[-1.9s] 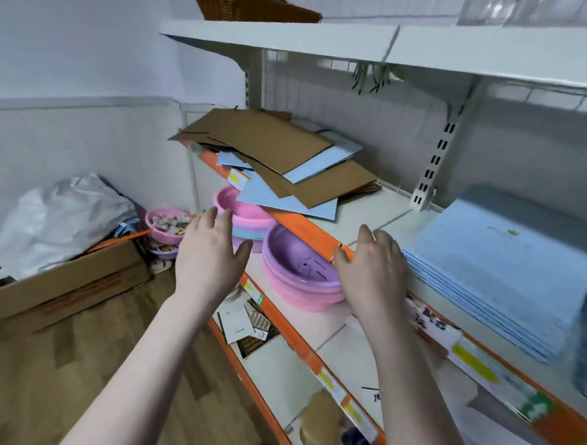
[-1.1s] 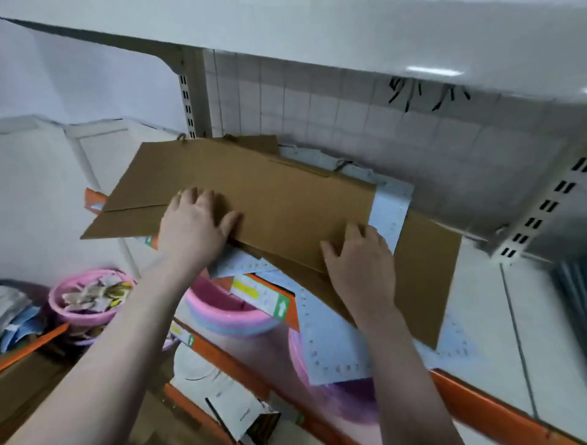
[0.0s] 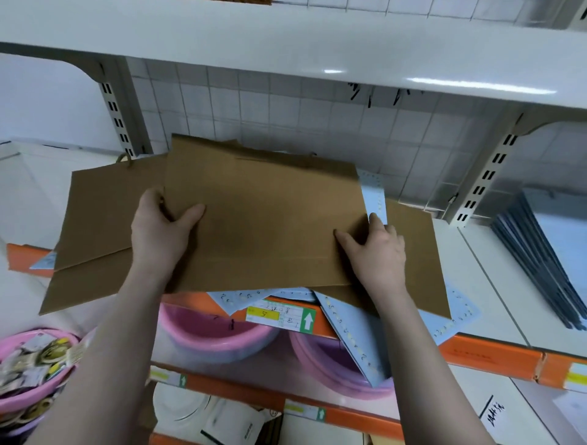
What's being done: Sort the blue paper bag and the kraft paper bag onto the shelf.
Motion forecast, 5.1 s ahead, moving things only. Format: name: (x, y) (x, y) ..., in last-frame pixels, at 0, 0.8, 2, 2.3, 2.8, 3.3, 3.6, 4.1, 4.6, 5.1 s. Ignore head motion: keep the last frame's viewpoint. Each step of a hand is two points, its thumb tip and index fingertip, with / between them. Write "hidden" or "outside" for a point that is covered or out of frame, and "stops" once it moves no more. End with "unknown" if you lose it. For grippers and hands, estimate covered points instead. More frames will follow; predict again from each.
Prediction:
kraft paper bag: (264, 220) outside outside outside outside outside outside outside outside outside
left hand: (201, 201)/(176, 194) outside/(501, 301) outside outside outside outside outside outside outside outside
right hand: (338, 228)/(373, 211) outside outside outside outside outside outside outside outside outside

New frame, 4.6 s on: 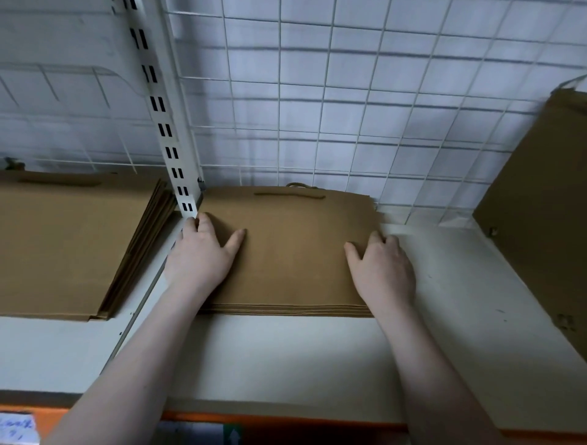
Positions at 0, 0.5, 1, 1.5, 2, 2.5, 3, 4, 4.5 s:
left hand: (241, 226)/(202, 210) (205, 250)/(165, 220) outside unknown
right hand: (351, 239)/(372, 241) (325, 250)/(351, 226) (77, 353)/(129, 295) outside outside outside outside outside outside

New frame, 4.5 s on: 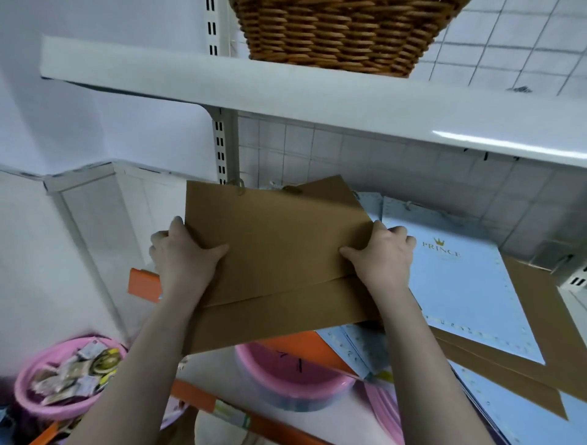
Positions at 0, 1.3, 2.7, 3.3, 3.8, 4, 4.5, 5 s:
kraft paper bag: (278, 264) (531, 426) outside outside hidden hidden hidden outside
left hand: (225, 243)/(187, 227) (409, 350)/(358, 302) outside outside outside outside outside outside
right hand: (341, 245)/(372, 234) outside unknown

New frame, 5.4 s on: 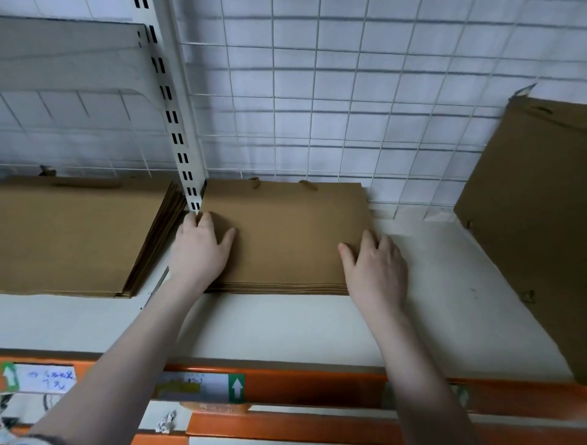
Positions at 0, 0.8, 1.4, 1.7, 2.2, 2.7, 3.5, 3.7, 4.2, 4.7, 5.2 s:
left hand: (232, 227)/(203, 215) outside outside outside outside outside outside outside outside outside outside
right hand: (344, 242)/(368, 234) (64, 356)/(113, 312) outside outside outside outside outside outside outside outside outside

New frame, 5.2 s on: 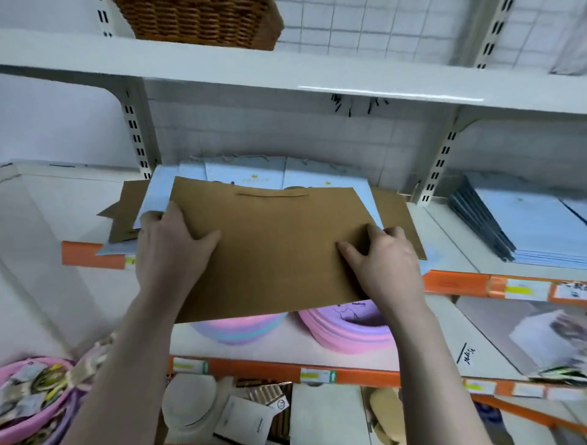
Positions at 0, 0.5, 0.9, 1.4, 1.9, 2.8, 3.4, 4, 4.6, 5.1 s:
kraft paper bag: (273, 248) (544, 303) outside outside outside outside outside outside stops
left hand: (217, 228)/(181, 212) (500, 268)/(452, 243) outside outside outside outside outside outside outside outside
right hand: (340, 238)/(365, 236) outside outside outside outside outside outside outside outside outside

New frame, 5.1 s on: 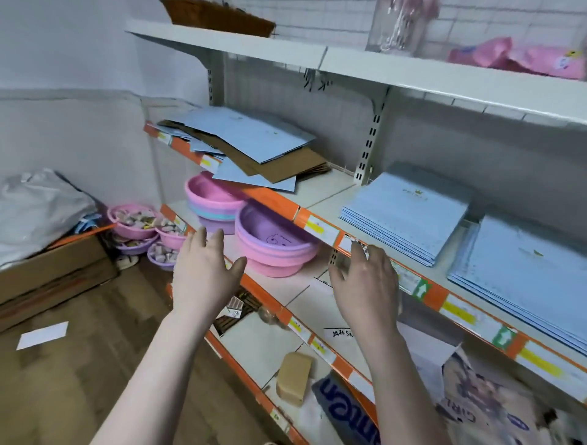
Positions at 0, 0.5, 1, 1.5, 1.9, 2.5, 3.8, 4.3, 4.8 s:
blue PRINCE paper bag: (264, 138) (264, 138) (259, 134) (262, 142) (257, 137) (303, 168) (403, 204) (409, 206) (405, 210)
left hand: (241, 259)/(218, 235) (220, 168)/(206, 152) (237, 135)/(228, 127) (259, 135)/(251, 124) (248, 122)/(251, 117) (294, 151)/(285, 146) (383, 187)/(373, 184) (390, 194)/(379, 194) (386, 195)/(375, 196)
right hand: (336, 266)/(356, 248) (284, 174)/(299, 166) (266, 150)/(281, 147) (264, 149)/(279, 152) (268, 144)/(284, 148) (322, 173)/(335, 182) (430, 219)/(447, 227) (431, 220)/(446, 231) (427, 224)/(438, 236)

